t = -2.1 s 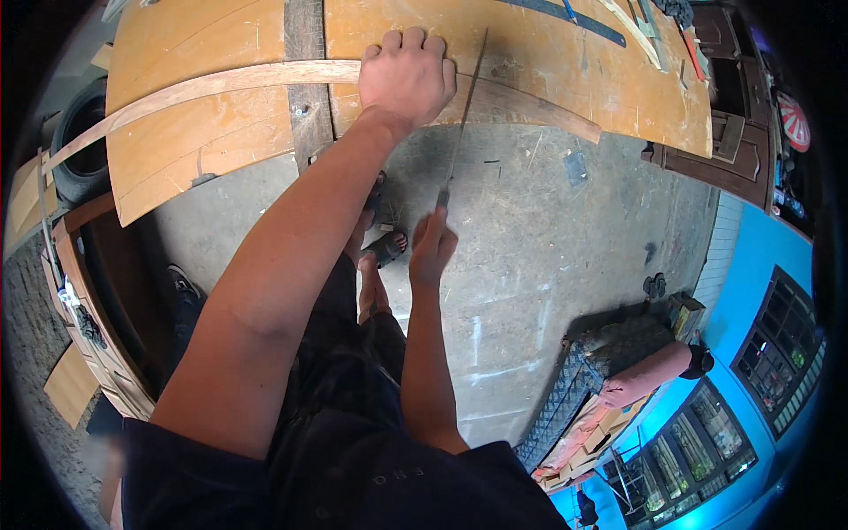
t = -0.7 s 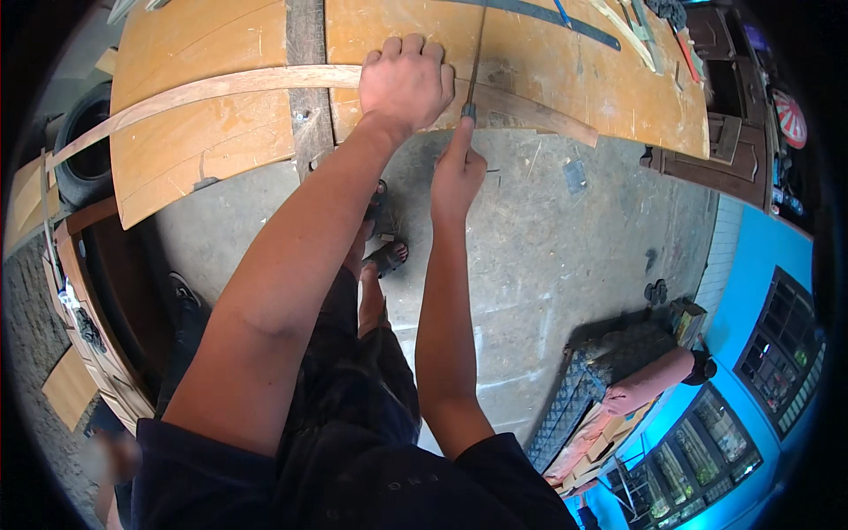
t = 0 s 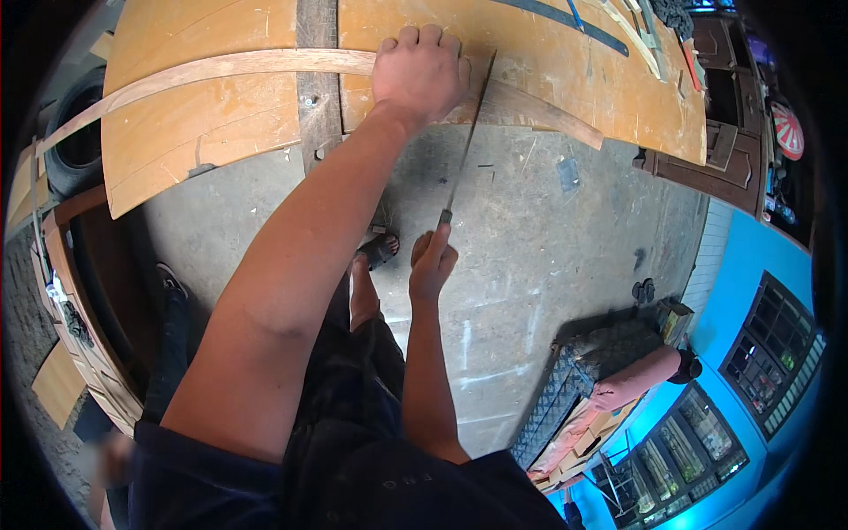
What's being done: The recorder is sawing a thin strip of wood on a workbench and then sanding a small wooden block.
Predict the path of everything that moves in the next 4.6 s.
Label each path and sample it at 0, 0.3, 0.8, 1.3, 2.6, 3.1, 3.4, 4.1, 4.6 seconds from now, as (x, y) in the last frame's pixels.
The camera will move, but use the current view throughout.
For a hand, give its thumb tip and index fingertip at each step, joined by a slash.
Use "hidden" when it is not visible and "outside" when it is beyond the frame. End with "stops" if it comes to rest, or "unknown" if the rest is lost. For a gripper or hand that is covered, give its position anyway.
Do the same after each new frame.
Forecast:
hand saw: (462, 159) (490, 73) (487, 80) (481, 88) (490, 77) (495, 72) (480, 92) (479, 137) (459, 159)
right hand: (450, 217)/(428, 253) (474, 143)/(450, 184) (473, 146)/(447, 187) (469, 152)/(444, 192) (471, 144)/(449, 185) (475, 141)/(451, 181) (464, 160)/(440, 198) (461, 205)/(440, 244) (446, 229)/(430, 265)

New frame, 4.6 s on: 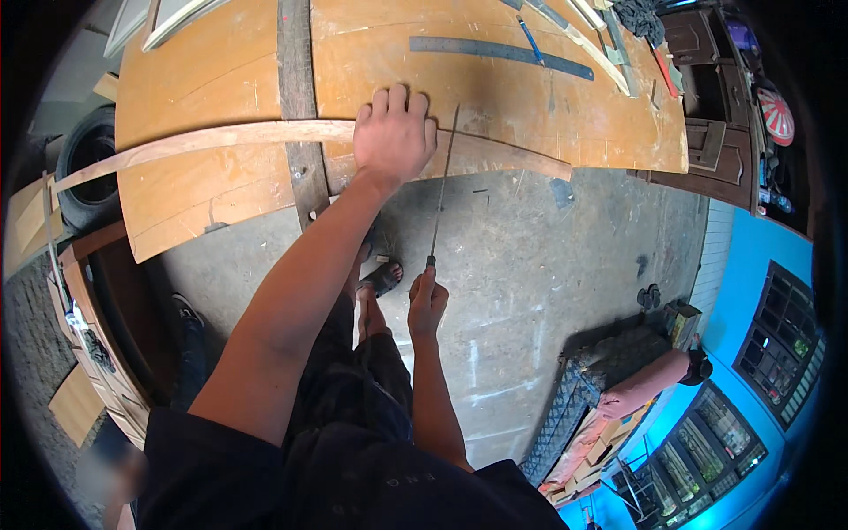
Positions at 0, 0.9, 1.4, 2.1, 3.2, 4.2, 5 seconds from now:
hand saw: (440, 201) (460, 116) (461, 124) (452, 147) (445, 188) (454, 153) (447, 180)
right hand: (432, 266)/(420, 299) (447, 194)/(430, 231) (449, 196)/(431, 237) (445, 216)/(431, 252) (435, 248)/(419, 281) (449, 220)/(432, 257) (442, 236)/(425, 272)

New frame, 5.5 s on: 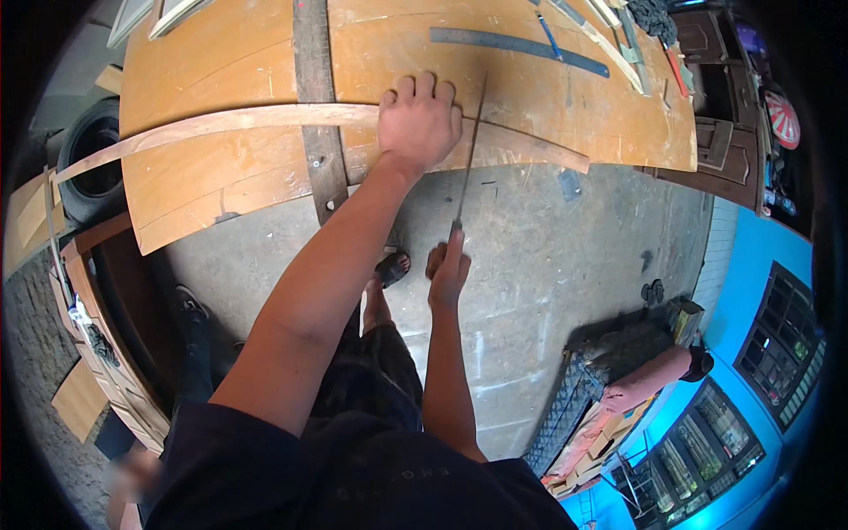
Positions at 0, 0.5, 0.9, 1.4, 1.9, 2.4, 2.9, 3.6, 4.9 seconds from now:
hand saw: (469, 167) (465, 193) (462, 189) (462, 196) (463, 185) (462, 190) (464, 187) (470, 164) (484, 110)
right hand: (464, 226)/(448, 263) (458, 245)/(443, 281) (454, 238)/(438, 271) (452, 244)/(437, 279) (452, 235)/(438, 271) (451, 241)/(435, 278) (454, 233)/(434, 270) (462, 242)/(438, 261) (475, 185)/(453, 220)

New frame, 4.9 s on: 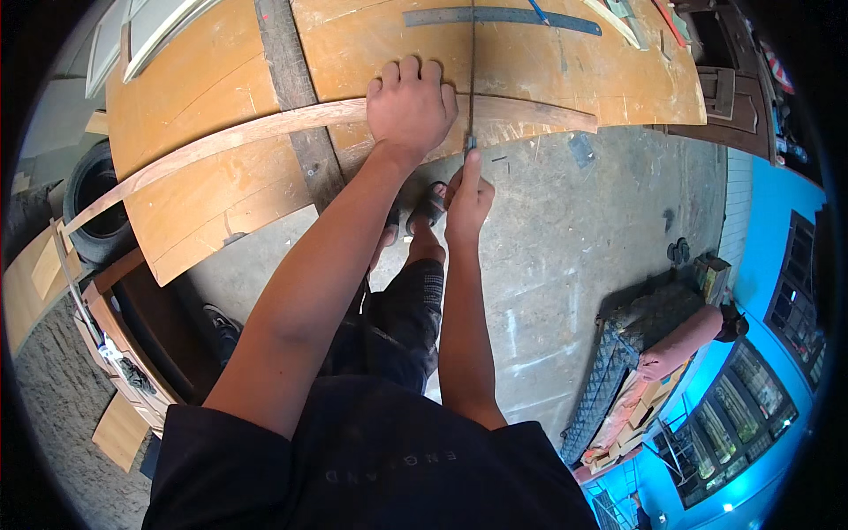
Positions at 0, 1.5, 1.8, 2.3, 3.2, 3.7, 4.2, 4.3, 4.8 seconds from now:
hand saw: (472, 86) (476, 86) (477, 182) (474, 167) (473, 101) (474, 126) (470, 141) (476, 85) (478, 78)
right hand: (476, 166)/(460, 204) (480, 168)/(464, 209) (475, 245)/(460, 281) (483, 238)/(472, 275) (478, 173)/(462, 215) (481, 198)/(468, 238) (474, 209)/(457, 247) (480, 169)/(460, 210) (481, 160)/(466, 202)

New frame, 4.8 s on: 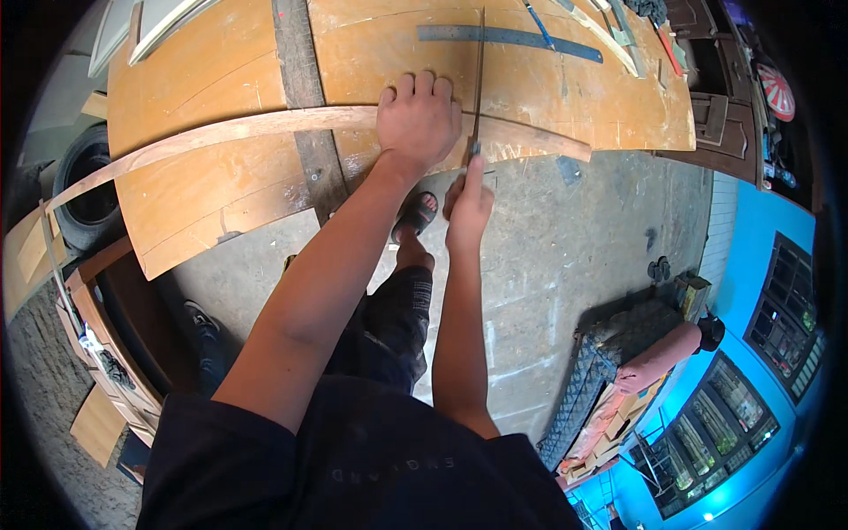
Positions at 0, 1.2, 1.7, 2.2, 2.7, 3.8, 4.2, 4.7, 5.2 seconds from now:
hand saw: (478, 95) (471, 141) (468, 136) (470, 142) (469, 142) (464, 208) (471, 152) (470, 154) (462, 176)
right hand: (475, 176)/(458, 216) (470, 214)/(448, 250) (461, 209)/(441, 240) (462, 217)/(442, 251) (464, 214)/(446, 251) (456, 267)/(442, 297) (461, 225)/(443, 256) (463, 225)/(448, 257) (457, 240)/(440, 272)

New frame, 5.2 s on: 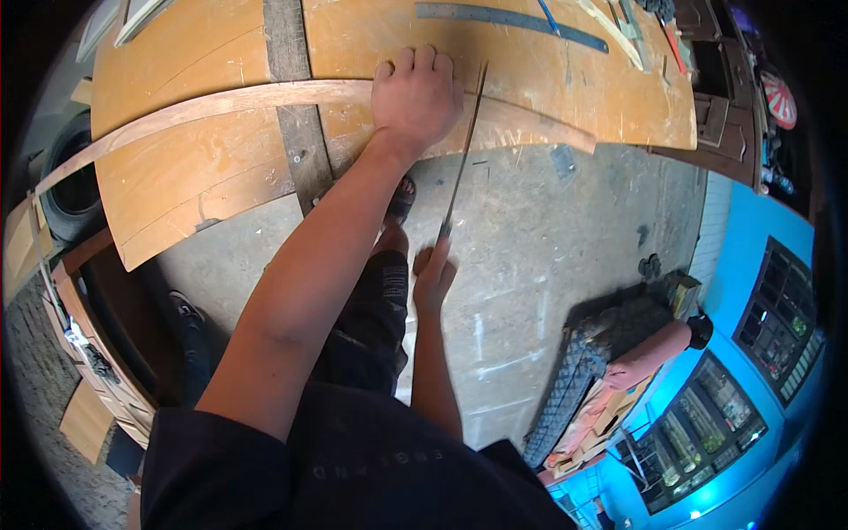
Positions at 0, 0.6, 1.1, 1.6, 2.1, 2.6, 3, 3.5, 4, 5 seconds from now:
hand saw: (461, 166) (468, 179) (471, 180) (470, 179) (465, 178) (481, 95) (477, 128) (474, 125) (474, 124) (478, 169)
right hand: (454, 232)/(434, 265) (455, 247)/(435, 281) (462, 245)/(443, 277) (458, 246)/(440, 280) (451, 245)/(435, 280) (484, 157)/(469, 203) (469, 196)/(453, 236) (468, 188)/(449, 229) (466, 186)/(446, 227) (463, 240)/(447, 274)

